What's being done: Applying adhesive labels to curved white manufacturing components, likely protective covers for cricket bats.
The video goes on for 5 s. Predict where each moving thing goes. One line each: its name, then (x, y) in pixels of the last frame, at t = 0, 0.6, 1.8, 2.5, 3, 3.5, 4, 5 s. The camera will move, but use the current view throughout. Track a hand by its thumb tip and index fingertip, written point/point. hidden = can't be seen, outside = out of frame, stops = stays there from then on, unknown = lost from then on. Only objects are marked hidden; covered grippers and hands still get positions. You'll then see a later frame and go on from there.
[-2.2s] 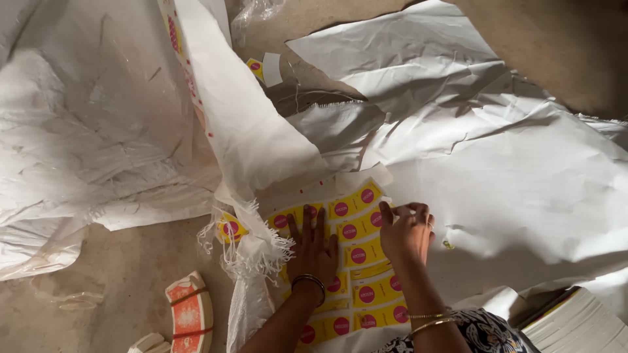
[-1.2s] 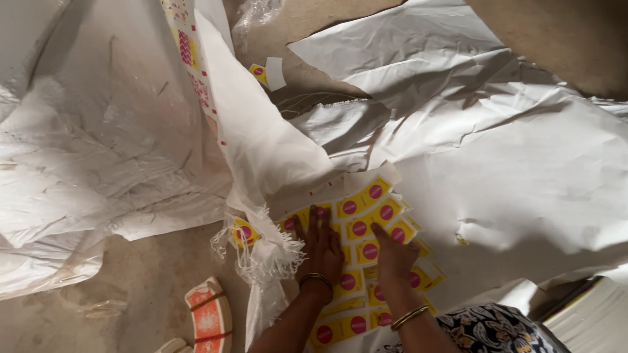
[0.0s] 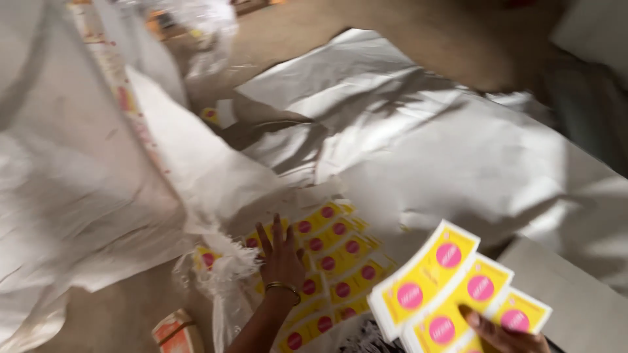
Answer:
bunch of yellow printed curved paper blanks: (456, 299) outside outside outside outside outside outside (418, 332)
left hand: (299, 247)/(290, 224) outside outside outside outside outside outside (344, 327)/(383, 295)
right hand: (458, 293)/(459, 268) outside outside outside outside outside outside outside/(434, 311)

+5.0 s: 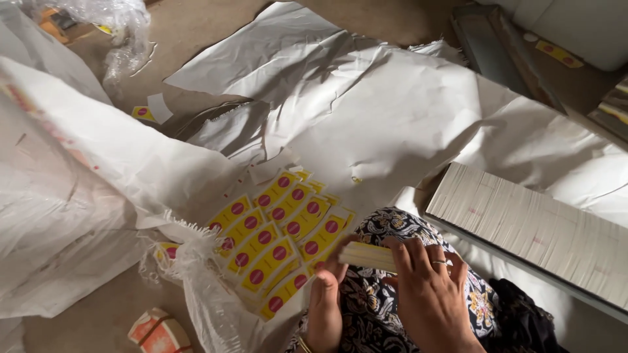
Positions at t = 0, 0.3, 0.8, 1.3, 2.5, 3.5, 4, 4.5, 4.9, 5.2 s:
bunch of yellow printed curved paper blanks: (378, 258) (383, 270) (423, 267) (403, 278) hidden (389, 273) (383, 268) (383, 265) (377, 267) (386, 272)
left hand: (311, 270)/(344, 238) (304, 263)/(323, 224) (397, 235)/(389, 221) (397, 235)/(392, 217) (402, 229)/(389, 202) (430, 259)/(438, 250) (424, 257)/(439, 250) (335, 225)/(365, 196) (300, 205)/(359, 182) (378, 218)/(385, 200)
right hand: (396, 274)/(388, 236) (408, 279)/(398, 249) (515, 256)/(466, 221) (395, 279)/(408, 219) (390, 280)/(403, 242) (380, 276)/(397, 246) (374, 280)/(395, 250) (374, 277)/(400, 255) (381, 280)/(397, 254) (392, 286)/(399, 253)

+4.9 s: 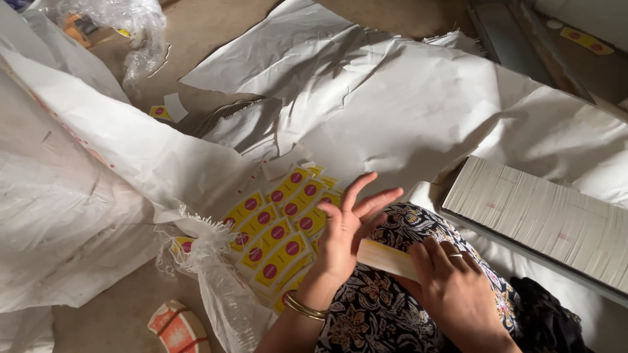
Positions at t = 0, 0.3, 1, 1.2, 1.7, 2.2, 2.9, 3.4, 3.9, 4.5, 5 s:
bunch of yellow printed curved paper blanks: (392, 261) (402, 266) (391, 255) (389, 258) outside outside outside outside outside outside outside
left hand: (314, 197)/(374, 174) (393, 210)/(401, 192) (379, 270)/(379, 216) (376, 265)/(374, 242) outside outside outside outside (612, 171)/(620, 139) outside outside
right hand: (397, 274)/(414, 247) (408, 280)/(416, 247) (391, 263)/(418, 252) (394, 275)/(419, 251) outside outside outside outside outside outside outside

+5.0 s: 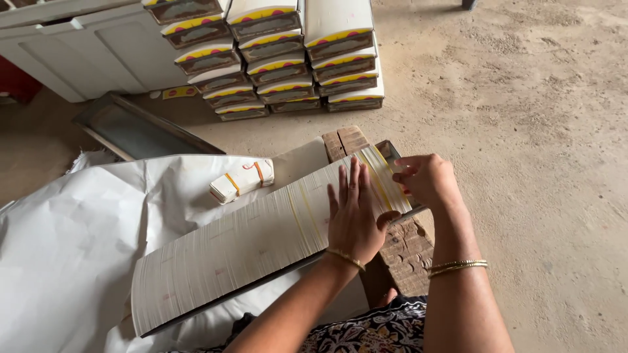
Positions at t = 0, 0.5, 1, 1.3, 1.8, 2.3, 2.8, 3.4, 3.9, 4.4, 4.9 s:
left hand: (402, 212)/(358, 165) (397, 219)/(368, 178) (404, 222)/(382, 172) (401, 217)/(378, 169) (390, 237)/(374, 190) (335, 227)/(307, 191) (379, 190)/(354, 161) (372, 161)/(374, 162) (394, 233)/(410, 189) (399, 222)/(427, 203) (403, 226)/(406, 179)
right hand: (396, 176)/(395, 161) (391, 183)/(391, 172) (399, 182)/(392, 165) (398, 175)/(392, 170) (392, 188)/(387, 167) (395, 177)/(390, 163) (383, 171)/(379, 161) (391, 184)/(391, 174) (402, 188)/(391, 167) (400, 191)/(391, 169) (396, 187)/(392, 171)

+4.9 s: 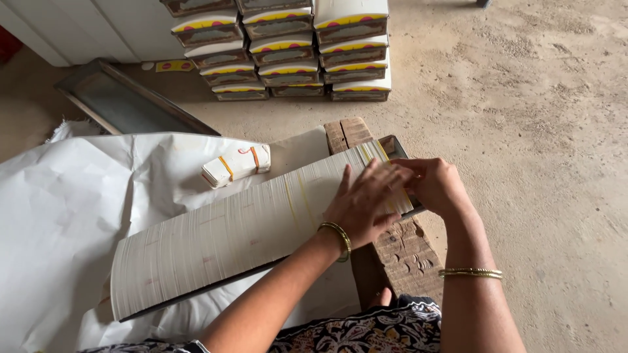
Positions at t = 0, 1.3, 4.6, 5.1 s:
left hand: (404, 220)/(412, 172) (406, 196)/(384, 142) outside outside
right hand: (400, 181)/(397, 164) (389, 191)/(388, 158) outside outside

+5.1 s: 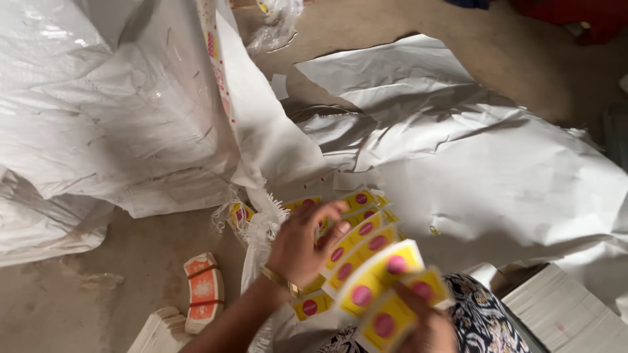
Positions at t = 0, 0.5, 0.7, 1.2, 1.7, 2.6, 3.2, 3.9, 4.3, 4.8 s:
bunch of yellow printed curved paper blanks: (381, 281) outside outside outside (446, 350) outside outside outside outside outside
left hand: (351, 238)/(348, 232) outside outside outside outside/(424, 337) outside outside outside outside outside
right hand: (387, 328)/(392, 308) outside outside outside outside outside outside outside outside outside

